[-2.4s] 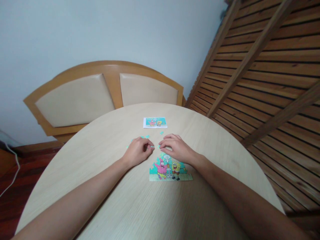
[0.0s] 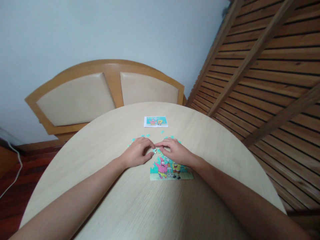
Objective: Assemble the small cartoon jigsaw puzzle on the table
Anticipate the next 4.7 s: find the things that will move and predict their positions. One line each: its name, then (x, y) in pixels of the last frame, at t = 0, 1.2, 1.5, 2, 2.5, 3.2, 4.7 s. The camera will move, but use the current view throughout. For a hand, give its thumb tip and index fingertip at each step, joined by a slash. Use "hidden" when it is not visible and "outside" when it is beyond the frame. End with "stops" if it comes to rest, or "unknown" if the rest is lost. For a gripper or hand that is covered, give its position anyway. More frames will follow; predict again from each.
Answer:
left hand: (153, 153)/(155, 149) (155, 155)/(156, 151) (155, 155)/(157, 150) (155, 155)/(158, 150) (156, 156)/(157, 155) (153, 154)/(154, 156) (151, 155)/(154, 154)
right hand: (160, 148)/(154, 148) (158, 150)/(156, 149) (158, 150)/(156, 148) (159, 149)/(156, 149) (170, 138)/(166, 137) (173, 137)/(171, 136) (174, 146)/(174, 145)

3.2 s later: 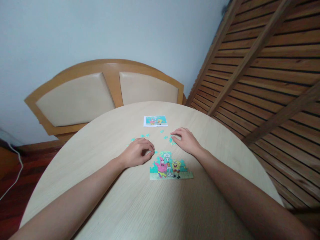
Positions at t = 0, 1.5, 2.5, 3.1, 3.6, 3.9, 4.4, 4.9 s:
small turquoise puzzle piece: (170, 140) (170, 140) (170, 140) (170, 140) (170, 140) (170, 141) (164, 143) (157, 151)
right hand: (172, 136)/(170, 135) (174, 146)/(174, 144) (173, 145)/(174, 143) (173, 145)/(172, 143) (171, 145)/(171, 144) (172, 146)/(171, 144) (164, 144)/(163, 145) (156, 154)/(158, 151)

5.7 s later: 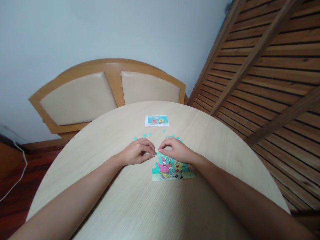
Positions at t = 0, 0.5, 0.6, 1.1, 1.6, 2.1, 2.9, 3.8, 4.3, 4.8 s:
small turquoise puzzle piece: (150, 135) (150, 135) (150, 135) (150, 135) (150, 135) (150, 135) (150, 135) (152, 142) (155, 153) (153, 161)
left hand: (154, 156)/(156, 157) (154, 156)/(156, 157) (154, 156)/(156, 157) (154, 156)/(156, 157) (154, 157)/(156, 157) (152, 146)/(154, 148) (147, 139)/(150, 134) (152, 143)/(155, 142) (153, 153)/(155, 153) (151, 158)/(154, 161)
right hand: (159, 151)/(160, 152) (162, 158)/(159, 153) (162, 158)/(159, 153) (162, 156)/(160, 153) (162, 154)/(160, 154) (163, 150)/(164, 150) (172, 137)/(169, 135) (171, 137)/(168, 134) (162, 150)/(160, 151) (162, 162)/(159, 157)

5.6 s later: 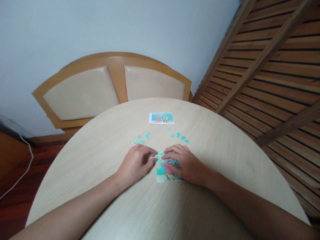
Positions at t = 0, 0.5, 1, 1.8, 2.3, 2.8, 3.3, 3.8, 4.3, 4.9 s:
small turquoise puzzle piece: (158, 157) (157, 160) (158, 161) (163, 158) (180, 148) (178, 149) (180, 148) (182, 148) (182, 148) hidden
left hand: (155, 158)/(157, 156) (155, 162)/(155, 160) (155, 163)/(156, 162) (161, 159)/(161, 159) (164, 182)/(172, 173) (163, 183)/(173, 173) (163, 183)/(172, 173) (137, 142)/(137, 139) (137, 138)/(138, 137) (141, 142)/(140, 142)
right hand: (165, 164)/(162, 160) (165, 165)/(161, 160) (165, 164)/(161, 160) (166, 158)/(160, 156) (180, 148)/(179, 147) (179, 148)/(178, 149) (180, 148)/(179, 148) (186, 141)/(183, 138) (187, 141)/(183, 138) (180, 156)/(175, 153)

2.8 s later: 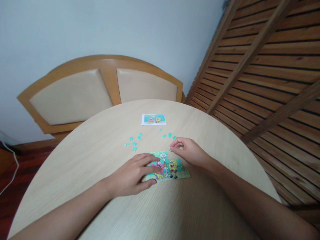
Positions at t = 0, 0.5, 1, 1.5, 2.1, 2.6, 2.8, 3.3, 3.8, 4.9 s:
partly assembled cartoon jigsaw puzzle: (166, 167) (166, 167) (166, 167) (166, 167) (166, 167) (156, 172) stops
small turquoise puzzle piece: (131, 138) (131, 138) (131, 138) (131, 140) (134, 143) (146, 152) (155, 156) (154, 155) (162, 156) hidden
left hand: (155, 182)/(164, 172) (155, 182)/(164, 172) (130, 144)/(129, 141) (130, 140)/(131, 139) (134, 143)/(133, 143) (145, 149)/(146, 152) (153, 157)/(153, 158) (153, 155)/(153, 155) (155, 187)/(165, 175) (132, 145)/(132, 144)
right hand: (170, 148)/(170, 149) (172, 147)/(172, 148) (178, 140)/(175, 137) (178, 140)/(175, 137) (171, 155)/(167, 152) (163, 176)/(156, 160) (158, 162)/(153, 151) (162, 158)/(155, 155) (165, 156)/(162, 157) (165, 156)/(163, 156)

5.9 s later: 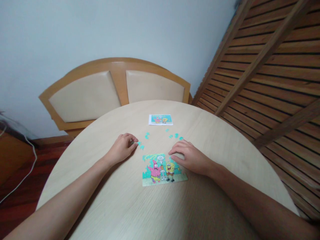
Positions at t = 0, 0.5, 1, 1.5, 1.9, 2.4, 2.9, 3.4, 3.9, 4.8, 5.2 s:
small turquoise puzzle piece: (139, 143) (142, 144) (163, 158) (166, 156) (167, 157) (166, 156) (166, 157) (167, 159) stops
left hand: (137, 143)/(137, 143) (141, 143)/(139, 146) (161, 158)/(164, 161) (160, 180)/(166, 173) (161, 182)/(166, 175) (161, 182)/(166, 175) (161, 182)/(167, 175) (161, 182)/(166, 174) (143, 147)/(144, 148) (136, 145)/(137, 146) (136, 148)/(137, 147)
right hand: (171, 156)/(169, 156) (171, 157)/(169, 157) (163, 163)/(159, 154) (167, 157)/(165, 156) (168, 157)/(166, 157) (167, 158)/(166, 159) (167, 157)/(167, 159) (170, 162)/(168, 162) (177, 148)/(174, 149) stops

